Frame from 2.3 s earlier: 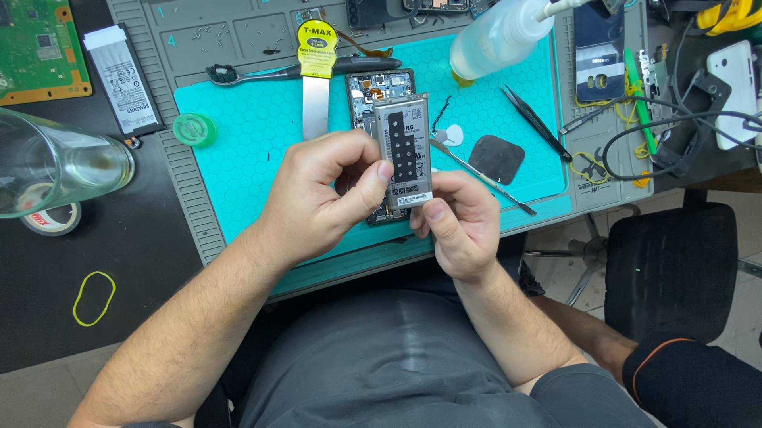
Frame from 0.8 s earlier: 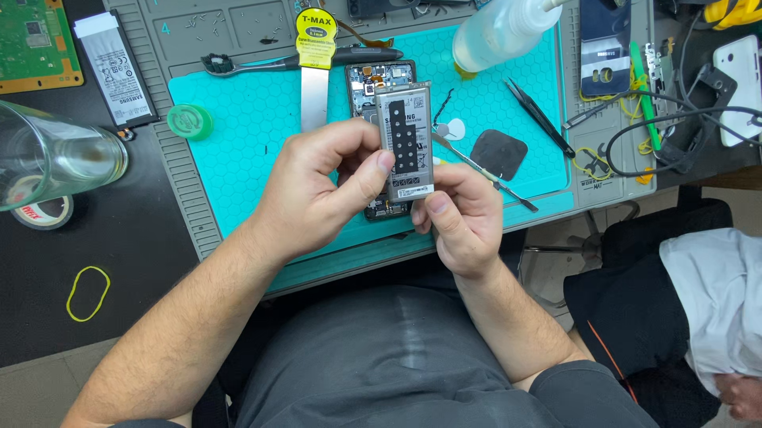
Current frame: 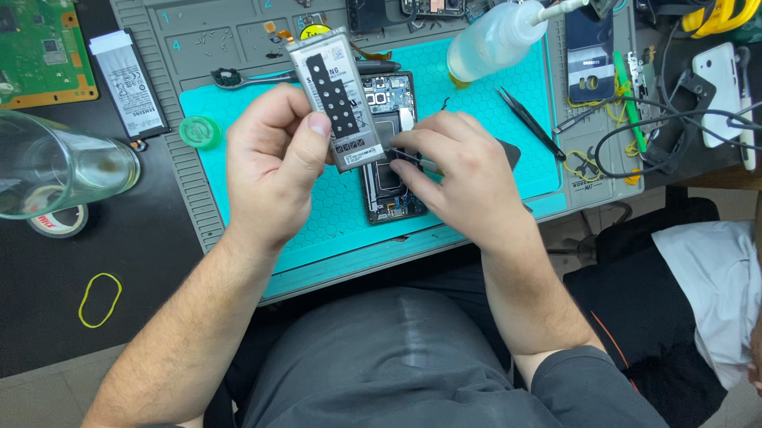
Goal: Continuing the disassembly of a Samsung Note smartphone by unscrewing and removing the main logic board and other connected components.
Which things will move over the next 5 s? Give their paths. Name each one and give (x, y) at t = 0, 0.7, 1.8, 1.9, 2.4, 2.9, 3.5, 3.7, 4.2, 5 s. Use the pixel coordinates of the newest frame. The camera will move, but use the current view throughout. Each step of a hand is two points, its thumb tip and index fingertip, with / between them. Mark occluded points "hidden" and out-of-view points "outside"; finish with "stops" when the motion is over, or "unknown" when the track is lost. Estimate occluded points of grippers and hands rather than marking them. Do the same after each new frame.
grey phone battery with black dotted adhesive strip: (337, 101) (412, 206) (379, 147) (382, 129) (394, 129) stops
left hand: (324, 118)/(323, 138) (392, 212)/(384, 221) (357, 160)/(360, 176) (357, 143)/(366, 161) (374, 138)/(382, 157) (373, 139)/(378, 158) (379, 148)/(380, 159) stops
right hand: (395, 160)/(393, 142) (389, 114)/(395, 112) (458, 84)/(428, 81) (452, 155)/(424, 130) (395, 183)/(424, 125) (394, 184)/(424, 127) (395, 185)/(424, 128) (396, 182)/(424, 128) (396, 184)/(425, 128) (390, 186)/(425, 120)

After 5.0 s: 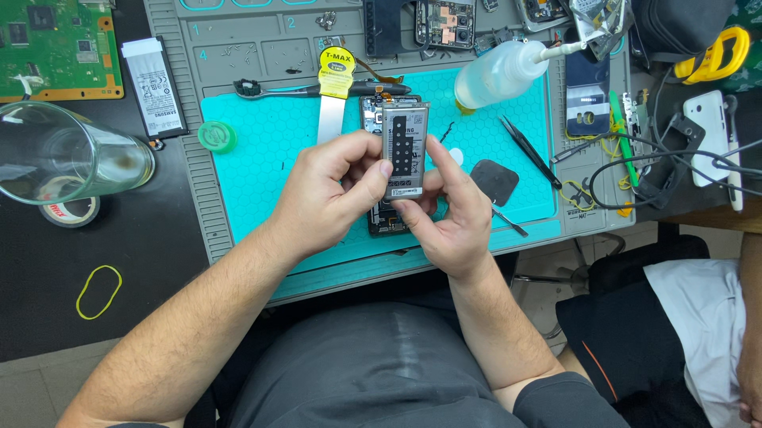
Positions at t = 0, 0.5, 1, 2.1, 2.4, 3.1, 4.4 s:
grey phone battery with black dotted adhesive strip: (404, 151) (404, 152) (403, 153) (403, 154) (403, 154) (402, 154) (358, 103)
left hand: (388, 163)/(391, 174) (387, 163)/(391, 175) (390, 167)/(387, 181) (389, 165)/(386, 181) (389, 166)/(386, 182) (388, 164)/(381, 184) (349, 123)/(344, 143)
right hand: (393, 200)/(432, 140) (394, 201)/(433, 142) (396, 207)/(432, 142) (397, 206)/(432, 141) (399, 208)/(433, 141) (395, 208)/(429, 142) (451, 183)/(469, 151)

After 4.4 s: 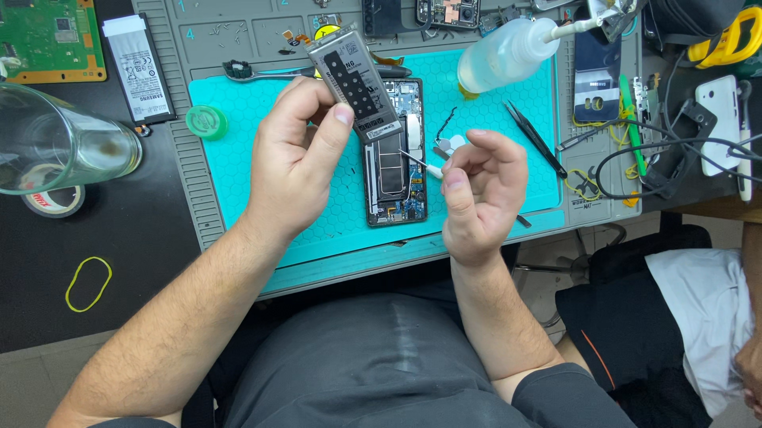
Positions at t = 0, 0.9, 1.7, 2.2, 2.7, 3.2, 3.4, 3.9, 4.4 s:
grey phone battery with black dotted adhesive strip: (355, 86) (411, 143) (410, 146) (409, 147) (413, 141) (419, 142) (411, 150) stops
left hand: (345, 107)/(341, 129) (394, 160)/(385, 171) (392, 162)/(382, 173) (392, 163)/(381, 175) (413, 217)/(414, 145) (399, 183)/(409, 160) (389, 168)/(393, 174) (389, 171)/(392, 180) (389, 174)/(382, 184)
right hand: (454, 172)/(473, 138) (398, 201)/(439, 126) (392, 196)/(444, 121) (395, 195)/(443, 122) (397, 190)/(449, 121) (398, 189)/(455, 118) (394, 200)/(443, 124) stops

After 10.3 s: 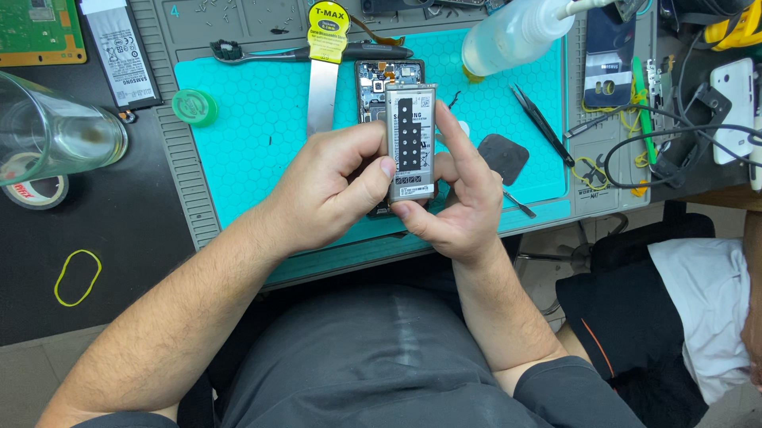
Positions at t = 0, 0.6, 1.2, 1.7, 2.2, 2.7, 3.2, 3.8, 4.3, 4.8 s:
grey phone battery with black dotted adhesive strip: (411, 141) (411, 141) (411, 142) (412, 141) (360, 101) (362, 105) (276, 182) (253, 165) stops
yellow and white precision screwdriver: hidden hidden hidden hidden (464, 173) (465, 175) (472, 166) (489, 146) (518, 160) (492, 165)
left hand: (393, 162)/(386, 180) (394, 162)/(385, 178) (394, 162)/(386, 178) (394, 162)/(386, 178) (341, 133)/(317, 145) (340, 134)/(319, 145) (267, 210)/(248, 236) (350, 206)/(327, 212) (361, 169)/(384, 134) (359, 198)/(367, 194)
right hand: (394, 199)/(446, 109) (392, 200)/(444, 109) (391, 197)/(444, 109) (393, 198)/(445, 108) (448, 177)/(475, 139) (453, 174)/(457, 159) (474, 171)/(467, 160) (499, 174)/(484, 174) (505, 166)/(495, 143) (467, 172)/(463, 169)

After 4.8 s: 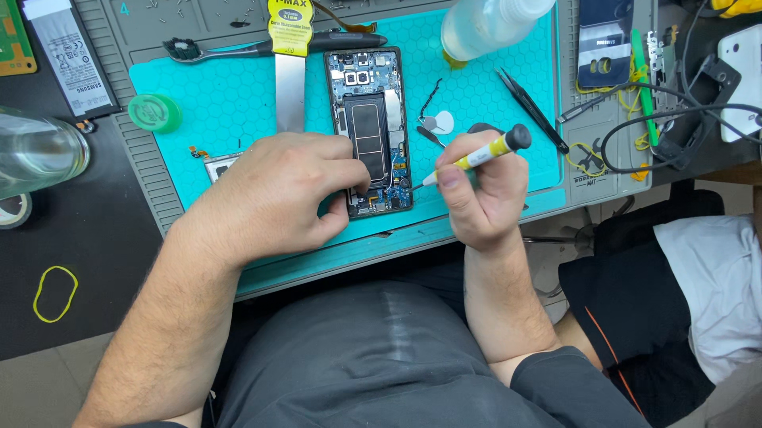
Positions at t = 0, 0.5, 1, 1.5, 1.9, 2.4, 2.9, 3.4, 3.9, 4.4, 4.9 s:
yellow and white precision screwdriver: (474, 158) (466, 158) (468, 160) (463, 163) (459, 193) (445, 202) (423, 212) stops
left hand: (336, 199)/(344, 195) (335, 199)/(340, 193) (336, 197)/(348, 190) (334, 198)/(349, 190) (333, 196)/(348, 189) (338, 199)/(351, 189) (341, 201)/(352, 187) (348, 213)/(351, 193) (358, 208)/(359, 191) stops
right hand: (446, 167)/(444, 163) (436, 165)/(435, 170) (439, 165)/(438, 170) (434, 168)/(436, 172) (426, 197)/(448, 168) (425, 204)/(426, 174) (425, 209)/(396, 166) (431, 202)/(423, 174) (438, 205)/(418, 179) (430, 203)/(419, 185) (431, 199)/(431, 200)

